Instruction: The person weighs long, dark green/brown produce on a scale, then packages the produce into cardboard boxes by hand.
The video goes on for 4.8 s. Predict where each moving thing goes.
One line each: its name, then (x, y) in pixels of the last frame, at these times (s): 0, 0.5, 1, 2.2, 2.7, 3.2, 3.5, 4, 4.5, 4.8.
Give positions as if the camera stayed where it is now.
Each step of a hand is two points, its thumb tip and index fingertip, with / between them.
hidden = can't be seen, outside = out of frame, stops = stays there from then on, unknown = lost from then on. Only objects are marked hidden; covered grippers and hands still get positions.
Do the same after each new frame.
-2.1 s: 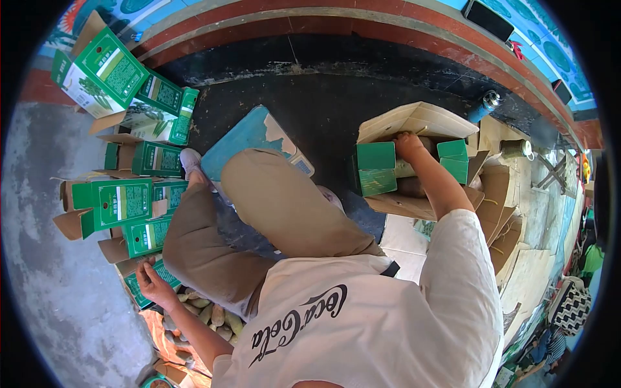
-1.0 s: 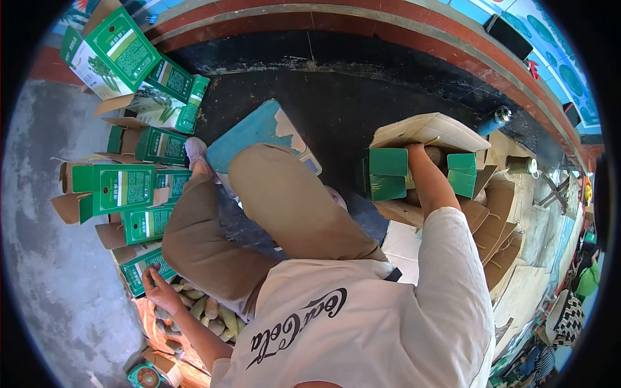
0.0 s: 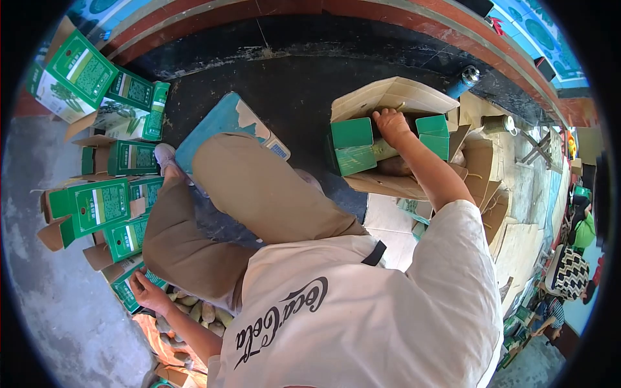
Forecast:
open produce box with rope handles: (495, 215) (495, 215) (495, 215) (495, 215) (495, 215) (495, 215) (495, 215) (470, 232) (479, 228) (485, 228)
brown radish with pale tip: (392, 126) (385, 120) (381, 136) (391, 125) stops
left hand: (136, 273)/(137, 269) (133, 269)/(133, 266) (128, 276)/(126, 273) (135, 270)/(136, 266) (133, 273)/(131, 269) (116, 257)/(116, 250) (118, 216)/(117, 208) (127, 211)/(126, 207) (130, 212)/(131, 209) (133, 212)/(134, 211)
right hand: (386, 124)/(382, 116) (383, 132)/(388, 113) (385, 149)/(383, 127) (391, 164)/(393, 156) (365, 169)/(373, 165) (383, 222)/(391, 216) (404, 239)/(409, 234) (431, 232)/(428, 237) (457, 248)/(461, 249) (466, 254)/(467, 254)

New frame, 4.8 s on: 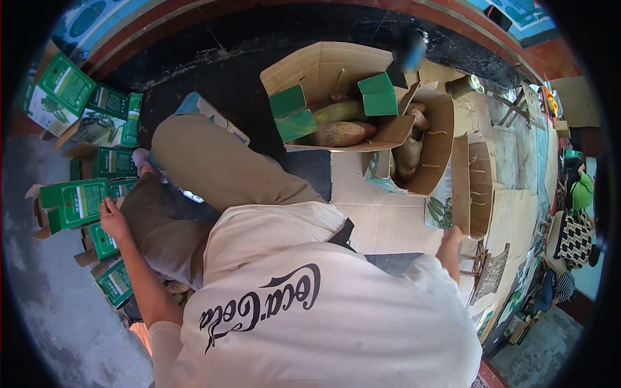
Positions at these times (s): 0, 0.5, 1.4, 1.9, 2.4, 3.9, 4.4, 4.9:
cardboard box with green flaps: (334, 101) (334, 101) (334, 101) (334, 101) (345, 103) (366, 128) (371, 133) (354, 106)
open produce box with brown radishes: (417, 143) (415, 143) (433, 148) (380, 143) stops
right hand: (450, 222)/(452, 222) (368, 167)/(362, 175) (400, 181)/(401, 180) (276, 167)/(276, 163) (267, 141)/(265, 134) (337, 176)/(335, 168) (353, 194)/(354, 191) (270, 117)/(269, 112)

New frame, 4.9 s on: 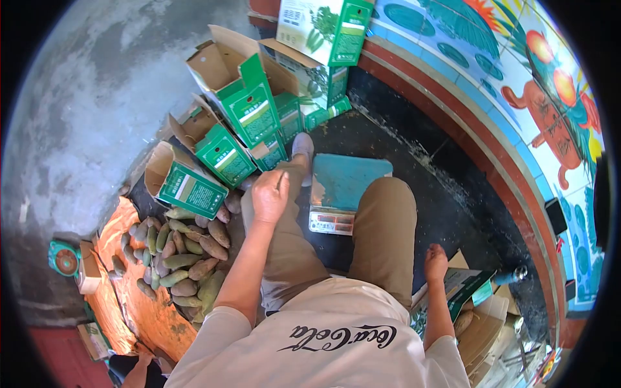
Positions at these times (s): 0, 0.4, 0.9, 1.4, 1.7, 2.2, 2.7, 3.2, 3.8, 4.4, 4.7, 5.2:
green carton with tucked-in flaps: (184, 182) (184, 182) (184, 182) (184, 182) (184, 182) (183, 181) (184, 193) (115, 210) (297, 48) (387, 169) (366, 166) (361, 163)
left hand: (286, 175)/(283, 176) (295, 174)/(291, 175) (294, 169)/(290, 172) (300, 171)/(296, 172) (270, 174)/(267, 175) (181, 180)/(165, 172) (179, 202)/(174, 205) (82, 219)/(86, 221) (102, 124)/(118, 100) (374, 136)/(372, 148) (383, 148)/(382, 155) (390, 193)/(383, 181)
right hand: (429, 251)/(431, 247) (452, 209)/(453, 204) (438, 165)/(439, 159) (408, 142)/(408, 138) (405, 143)/(405, 139) (409, 149)/(407, 145) (409, 153)/(408, 148) (408, 154)/(408, 151) (445, 147)/(445, 135) (467, 160)/(461, 155) (431, 168)/(434, 159) (421, 169)/(426, 159)

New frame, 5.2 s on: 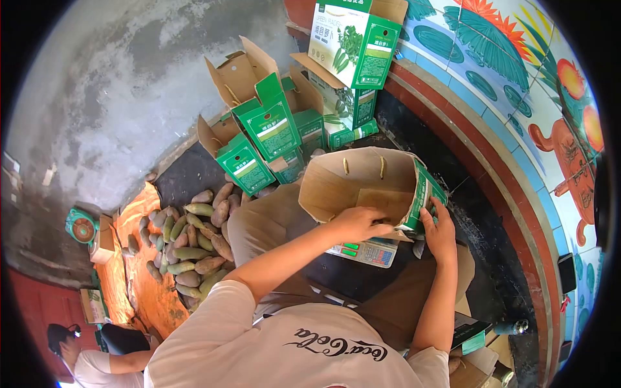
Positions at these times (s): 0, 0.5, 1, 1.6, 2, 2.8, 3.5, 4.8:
green carton with tucked-in flaps: (371, 192) (365, 190) (369, 196) (360, 198) (361, 195) (360, 196) (361, 195) (372, 198)
long green radish: hidden hidden hidden hidden hidden (220, 309) (230, 287) (360, 191)
left hand: (387, 230)/(385, 216) (343, 232)/(342, 226) (360, 234)/(361, 228) (247, 198)/(246, 197) (248, 256)/(245, 257) (216, 292)/(206, 285) (236, 290)/(227, 292) (347, 202)/(341, 187)
right hand: (425, 210)/(433, 199) (434, 202)/(438, 196) (420, 205)/(426, 196) (402, 213)/(407, 202) (382, 228)/(384, 214) (368, 236)/(366, 227) (368, 235)/(365, 225) (357, 225)/(359, 227)

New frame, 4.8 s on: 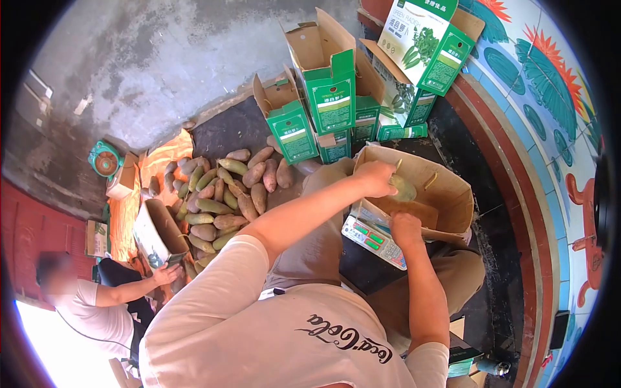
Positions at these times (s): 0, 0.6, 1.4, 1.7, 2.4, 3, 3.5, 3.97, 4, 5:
green carton with tucked-in flaps: (414, 196) (414, 194) (414, 192) (413, 191) (411, 189) (410, 188) (404, 188) (401, 188) (400, 189) (404, 185)
long green radish: (401, 187) (392, 193) (383, 198) stops
left hand: (393, 192)/(390, 176) (388, 180)/(390, 174) (281, 252)/(280, 249) (284, 260)/(283, 258) (286, 269)/(285, 268) (296, 252)/(295, 249) (294, 261)/(290, 256) (289, 261)/(283, 254) (289, 259)/(283, 252) (314, 239)/(302, 229)

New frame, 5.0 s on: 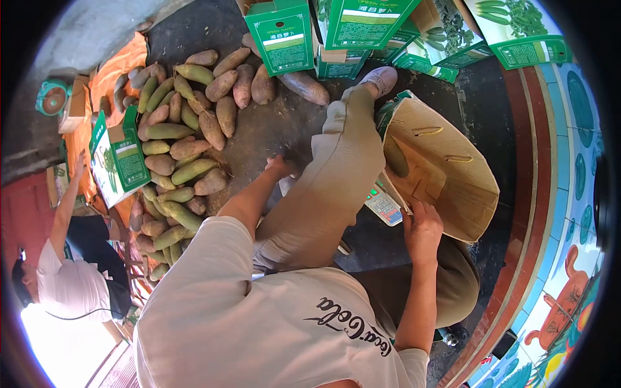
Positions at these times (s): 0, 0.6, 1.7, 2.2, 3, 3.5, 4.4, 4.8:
green carton with tucked-in flaps: (438, 168) (441, 179) (445, 184) (441, 182) (433, 175) (430, 174) (439, 181) (439, 185)
brown radish: (289, 177) hidden (413, 165) (405, 184) stops
thick brown radish: hidden hidden hidden hidden hidden (254, 219) (231, 211) (266, 115)
left hand: (295, 176)/(280, 157) (274, 180)/(254, 162) (416, 188)/(426, 156) (329, 131)/(330, 109) (259, 222)/(259, 218) (257, 224)/(259, 217) (243, 221)/(240, 203) (269, 140)/(240, 104)

